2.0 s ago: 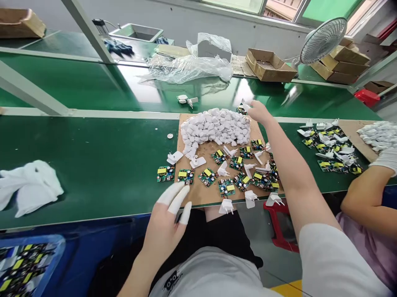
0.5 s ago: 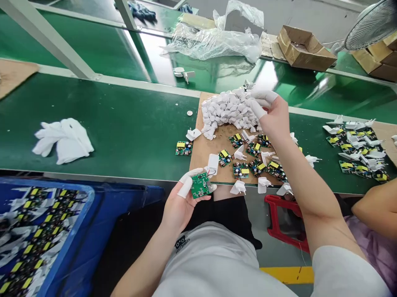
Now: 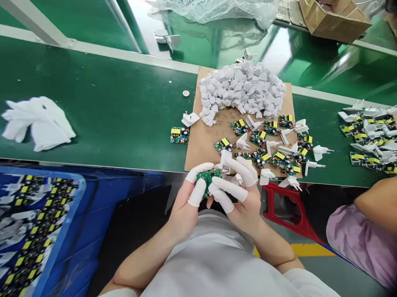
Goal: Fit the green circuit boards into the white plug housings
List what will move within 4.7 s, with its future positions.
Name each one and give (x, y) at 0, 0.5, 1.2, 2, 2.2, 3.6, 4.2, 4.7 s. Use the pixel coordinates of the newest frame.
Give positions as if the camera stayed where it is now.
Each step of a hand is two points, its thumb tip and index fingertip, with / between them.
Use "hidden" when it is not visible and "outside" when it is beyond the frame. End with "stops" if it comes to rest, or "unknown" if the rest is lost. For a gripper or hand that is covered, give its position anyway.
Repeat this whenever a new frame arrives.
green circuit board with white plug: (208, 181) (221, 187) (215, 194) (220, 186) (224, 190) (226, 192) (217, 191) (216, 190)
white putty piece: hidden hidden (215, 198) (220, 190) (223, 194) (223, 196) (219, 194) (218, 191)
left hand: (207, 176)/(214, 168) (230, 188)/(226, 175) (232, 193)/(226, 188) (218, 183)/(220, 178) (224, 192)/(224, 178) (221, 192)/(224, 180) (225, 190)/(222, 188) (223, 188)/(220, 190)

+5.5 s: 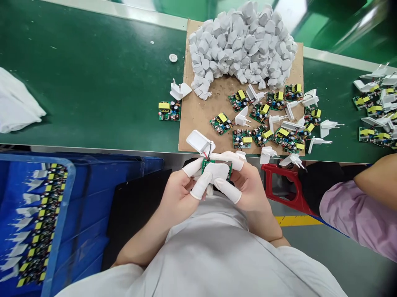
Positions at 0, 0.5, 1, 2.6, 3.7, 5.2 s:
green circuit board with white plug: (216, 170) (218, 173) (216, 172) (208, 176) (209, 177) (217, 178)
white putty piece: (216, 172) (217, 173) (217, 175) (209, 176) (209, 178) (219, 178)
left hand: (225, 177)/(223, 171) (228, 185)/(223, 159) (214, 175)/(221, 172) (207, 174)/(213, 159) (199, 172)/(214, 152) (224, 194)/(222, 160)
right hand: (212, 181)/(205, 161) (221, 174)/(208, 158) (215, 176)/(206, 164) (215, 172)/(200, 167) (211, 186)/(198, 163) (208, 173)/(205, 171)

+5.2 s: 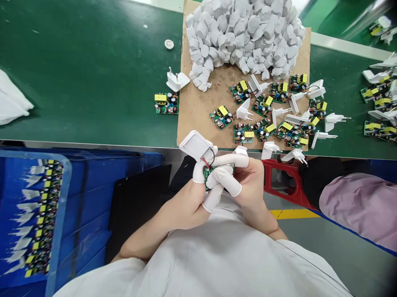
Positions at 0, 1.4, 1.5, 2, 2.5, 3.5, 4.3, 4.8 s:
green circuit board with white plug: (218, 175) (214, 173) (214, 169) (188, 156) (179, 157) (182, 157) (199, 171) (202, 179)
white putty piece: hidden hidden hidden hidden hidden hidden (196, 177) (197, 187)
left hand: (225, 191)/(223, 156) (204, 169)/(219, 146) (194, 165)/(211, 143) (165, 149)/(190, 135) (151, 150)/(182, 138) (181, 166)/(177, 138) (182, 168)/(186, 164) (194, 182)/(186, 182)
right hand: (208, 170)/(206, 167) (212, 180)/(202, 162) (211, 177)/(203, 158) (212, 106)/(200, 72) (206, 73)/(202, 79) (191, 174)/(186, 171) (202, 189)/(196, 158) (204, 198)/(188, 185)

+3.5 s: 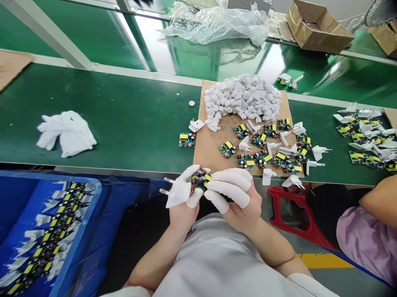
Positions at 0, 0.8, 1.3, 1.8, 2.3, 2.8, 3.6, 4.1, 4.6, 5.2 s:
green circuit board with white plug: (201, 180) (214, 190) (216, 197) (219, 200) (221, 197) (219, 196) (220, 197) (224, 189) (252, 127) (276, 75)
white putty piece: hidden (212, 194) (213, 202) (215, 205) (220, 202) (217, 199) (219, 201) (220, 192) hidden hidden
left hand: (201, 185)/(196, 165) (204, 186)/(203, 185) (213, 196)/(204, 199) (228, 202)/(217, 192) (216, 194)/(214, 183) unknown
right hand: (210, 190)/(208, 188) (216, 205)/(214, 178) (219, 213)/(208, 199) (219, 211)/(212, 200) (219, 206)/(218, 199) (212, 213)/(208, 202) (219, 217)/(206, 192) (218, 212)/(214, 175) unknown

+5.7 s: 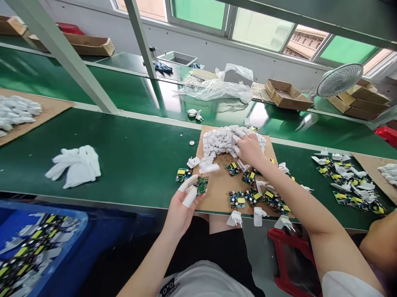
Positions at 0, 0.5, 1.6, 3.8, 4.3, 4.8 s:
green circuit board with white plug: (201, 186) (202, 207) (207, 205) hidden hidden (214, 212)
left hand: (200, 185)/(198, 177) (198, 212)/(201, 196) (215, 196)/(220, 194) unknown
right hand: (235, 148)/(233, 143) (210, 208)/(208, 207) unknown

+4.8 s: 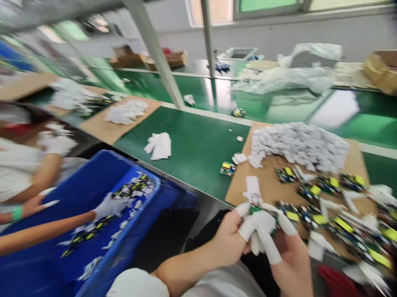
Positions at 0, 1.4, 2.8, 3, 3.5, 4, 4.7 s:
green circuit board with white plug: (261, 219) (269, 239) (269, 239) (268, 239) (267, 237) (261, 232) (262, 230)
white putty piece: (263, 221) (270, 242) (271, 240) (270, 242) (268, 238) (262, 233) (262, 231)
left hand: (272, 217)/(275, 222) (275, 252)/(280, 227) (266, 239)/(276, 217) (274, 251)/(277, 227) (276, 251)/(279, 220) (264, 228)/(266, 222) (277, 255)/(275, 215)
right hand: (256, 232)/(260, 210) (269, 239)/(262, 226) (286, 236)/(260, 224) (278, 231)/(264, 229) (264, 235)/(259, 222) (264, 241)/(258, 214) (267, 232)/(255, 216)

